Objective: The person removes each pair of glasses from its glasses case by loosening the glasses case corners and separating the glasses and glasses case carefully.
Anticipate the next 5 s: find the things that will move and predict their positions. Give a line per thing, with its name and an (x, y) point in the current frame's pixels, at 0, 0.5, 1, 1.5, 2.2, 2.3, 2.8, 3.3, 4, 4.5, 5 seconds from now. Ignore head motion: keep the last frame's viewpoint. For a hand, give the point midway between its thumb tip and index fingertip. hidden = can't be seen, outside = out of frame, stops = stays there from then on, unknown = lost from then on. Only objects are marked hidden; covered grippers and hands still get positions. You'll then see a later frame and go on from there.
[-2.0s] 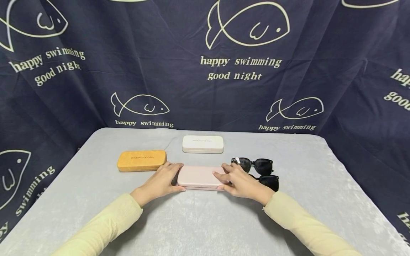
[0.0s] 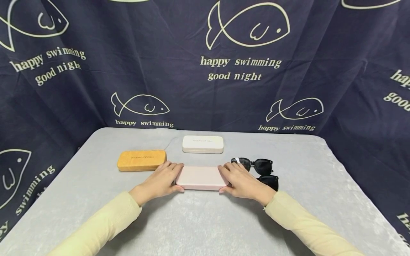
pink glasses case: (201, 177) (192, 179) (179, 182) (163, 184) (145, 183) (142, 183) (136, 184) stops
left hand: (187, 178) (178, 180) (164, 182) (148, 184) (129, 185) (127, 186) (120, 187) (120, 187) (124, 185) (144, 178) (166, 171)
right hand: (222, 180) (214, 181) (200, 184) (185, 186) (168, 188) (165, 188) (157, 187) (156, 186) (165, 182) (182, 173) (202, 163)

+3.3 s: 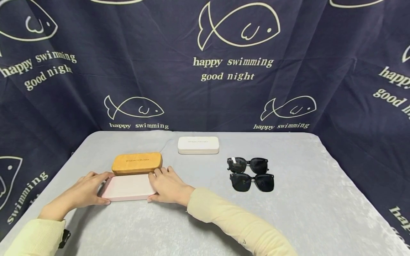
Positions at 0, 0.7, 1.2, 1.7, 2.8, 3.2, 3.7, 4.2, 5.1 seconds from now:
left hand: (115, 191) (119, 188) (139, 181) (161, 173) (181, 151) (184, 145) stops
right hand: (152, 189) (161, 184) (178, 175) (198, 164) (218, 147) stops

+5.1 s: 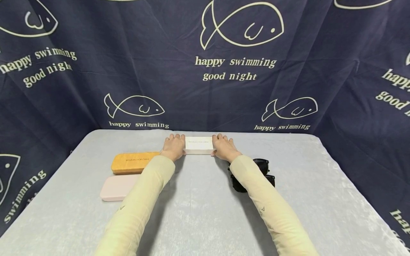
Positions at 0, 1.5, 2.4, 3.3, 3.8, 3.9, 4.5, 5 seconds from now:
white glasses case: (199, 145) (201, 155) (200, 166) (199, 172) stops
left hand: (187, 147) (188, 157) (187, 168) (186, 173) stops
right hand: (216, 146) (218, 157) (219, 169) (218, 175) stops

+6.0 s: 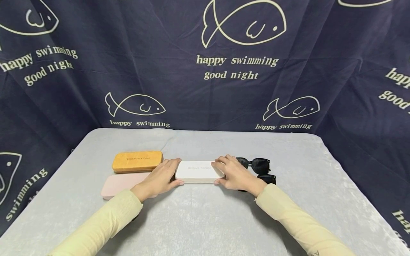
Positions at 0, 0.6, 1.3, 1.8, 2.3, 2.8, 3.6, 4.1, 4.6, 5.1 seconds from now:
right hand: (217, 174) (217, 173) (217, 169) (217, 167) (223, 160) (220, 158) (217, 155) (220, 149) (221, 149) (216, 159)

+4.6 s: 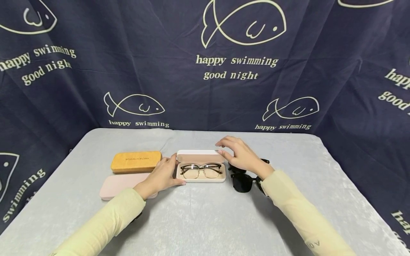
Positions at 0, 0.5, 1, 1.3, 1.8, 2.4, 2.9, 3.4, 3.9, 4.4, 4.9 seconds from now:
right hand: (221, 150) (216, 159) (212, 170) (209, 172) (206, 172) stops

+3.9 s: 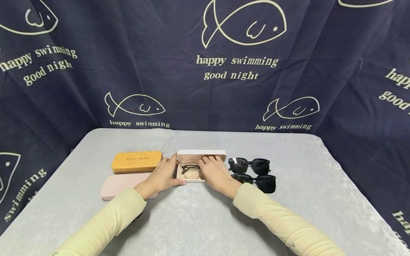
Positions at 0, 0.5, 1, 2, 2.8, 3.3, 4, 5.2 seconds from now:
clear-lens eyeglasses with dark frame: (201, 171) (200, 170) (200, 170) (204, 184) (205, 195) stops
right hand: (205, 170) (206, 170) (206, 170) (213, 183) (212, 193) (211, 192) (216, 177) (222, 149)

